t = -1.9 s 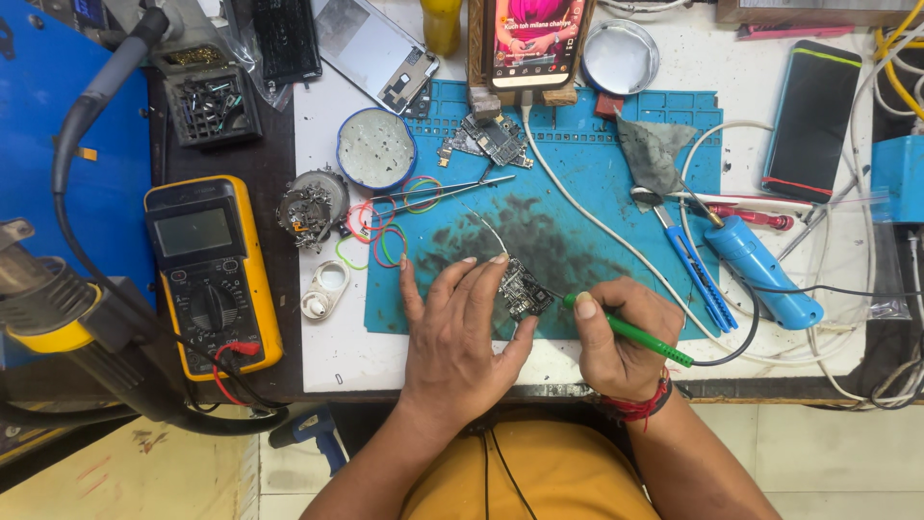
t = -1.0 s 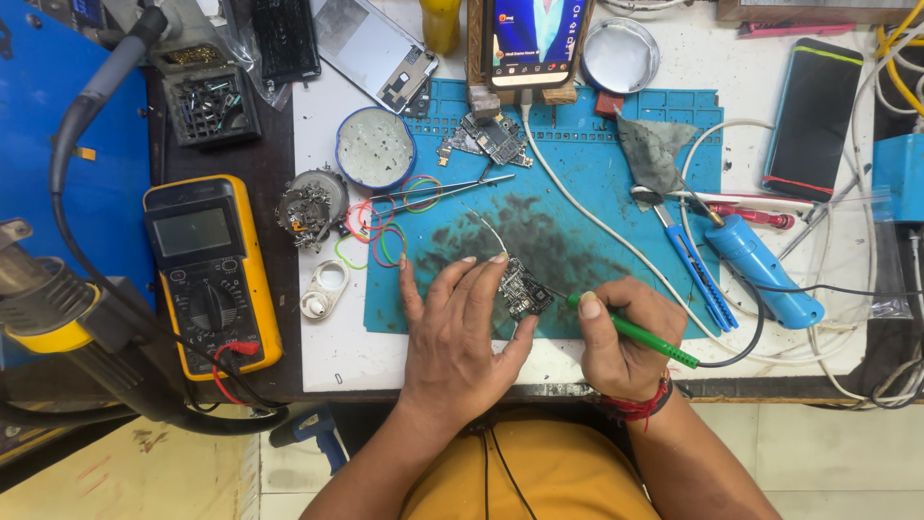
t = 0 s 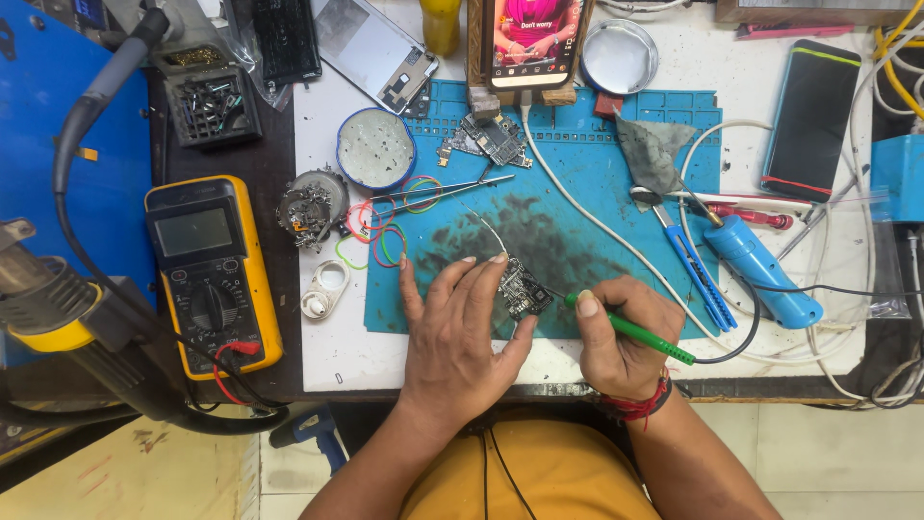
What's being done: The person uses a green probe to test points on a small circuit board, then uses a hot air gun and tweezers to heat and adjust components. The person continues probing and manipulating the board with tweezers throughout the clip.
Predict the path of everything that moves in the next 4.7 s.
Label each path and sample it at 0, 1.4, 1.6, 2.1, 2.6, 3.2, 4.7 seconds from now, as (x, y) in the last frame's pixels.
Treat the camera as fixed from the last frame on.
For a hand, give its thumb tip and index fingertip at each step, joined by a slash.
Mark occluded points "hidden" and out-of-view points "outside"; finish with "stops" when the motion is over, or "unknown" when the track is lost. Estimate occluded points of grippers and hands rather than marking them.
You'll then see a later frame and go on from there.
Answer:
green probe: (627, 328) (627, 328) (646, 325) (672, 307) (631, 326) (623, 332) (608, 336)
left hand: (529, 322)/(499, 257) (529, 324)/(499, 259) (531, 319)/(498, 257) (510, 322)/(507, 266) stops
right hand: (587, 291)/(592, 305) (589, 291)/(594, 305) (612, 288)/(612, 291) (642, 281)/(642, 263) (590, 300)/(597, 282) (578, 298)/(591, 298) (561, 306)/(569, 305)

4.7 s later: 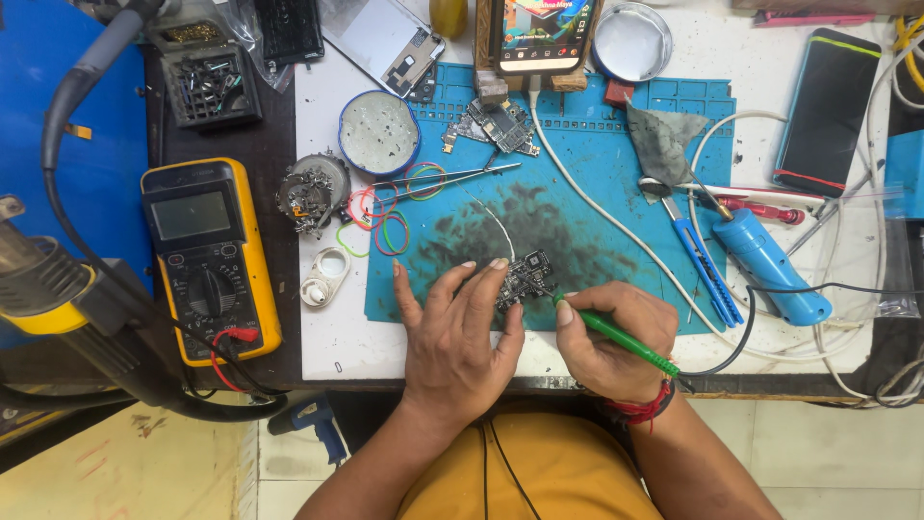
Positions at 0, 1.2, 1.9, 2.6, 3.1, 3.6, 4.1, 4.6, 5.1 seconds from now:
green probe: (612, 332) (611, 333) (611, 334) (612, 333) (610, 333) (612, 332) (612, 332) (630, 331) (633, 336)
right hand: (565, 301)/(573, 300) (564, 302)/(573, 301) (564, 300)/(574, 301) (563, 302)/(573, 302) (562, 304)/(571, 302) (563, 302)/(573, 303) (565, 301)/(575, 303) (584, 295)/(593, 296) (580, 302)/(591, 304)

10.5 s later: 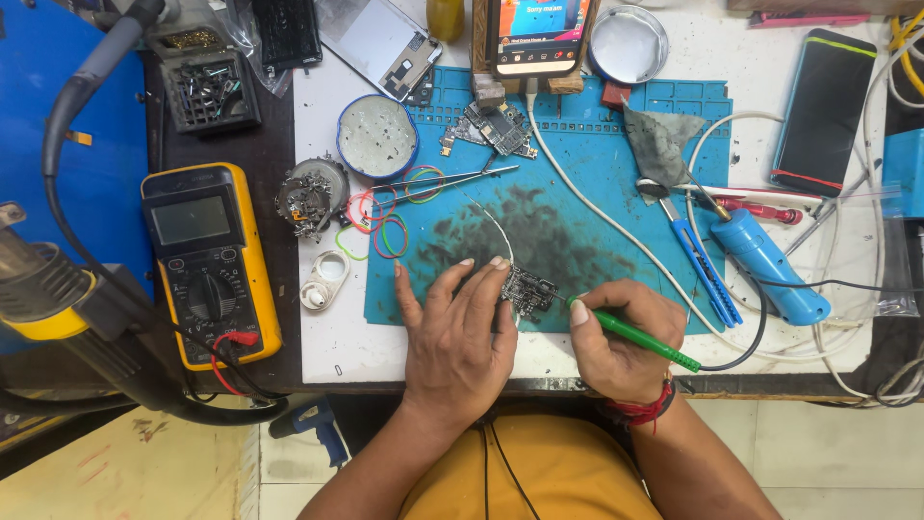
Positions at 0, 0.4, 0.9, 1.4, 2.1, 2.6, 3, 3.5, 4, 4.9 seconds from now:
left hand: (505, 308)/(502, 265) (504, 309)/(503, 265) (504, 309)/(503, 265) (505, 309)/(503, 266) (504, 308)/(503, 266) (504, 307)/(503, 266) (504, 309)/(503, 267) (534, 327)/(497, 266) (532, 333)/(499, 263) (523, 322)/(494, 257)
right hand: (578, 301)/(588, 304) (575, 300)/(585, 303) (574, 298)/(584, 303) (575, 299)/(584, 302) (573, 299)/(584, 303) (573, 299)/(584, 302) (579, 299)/(589, 302) (595, 284)/(605, 275) (597, 297)/(606, 302) (574, 300)/(584, 310)

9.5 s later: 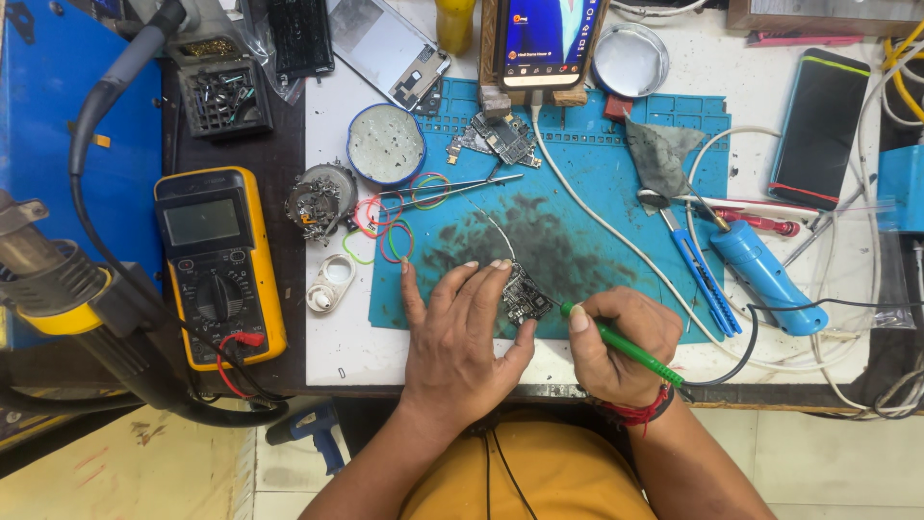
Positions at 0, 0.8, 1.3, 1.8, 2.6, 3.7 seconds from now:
green probe: (615, 341) (615, 341) (614, 341) (619, 335) (618, 317) (639, 336)
right hand: (577, 305)/(588, 315) (577, 304)/(588, 314) (576, 305)/(587, 315) (581, 297)/(588, 306) (586, 281)/(589, 279) (602, 304)/(601, 312)

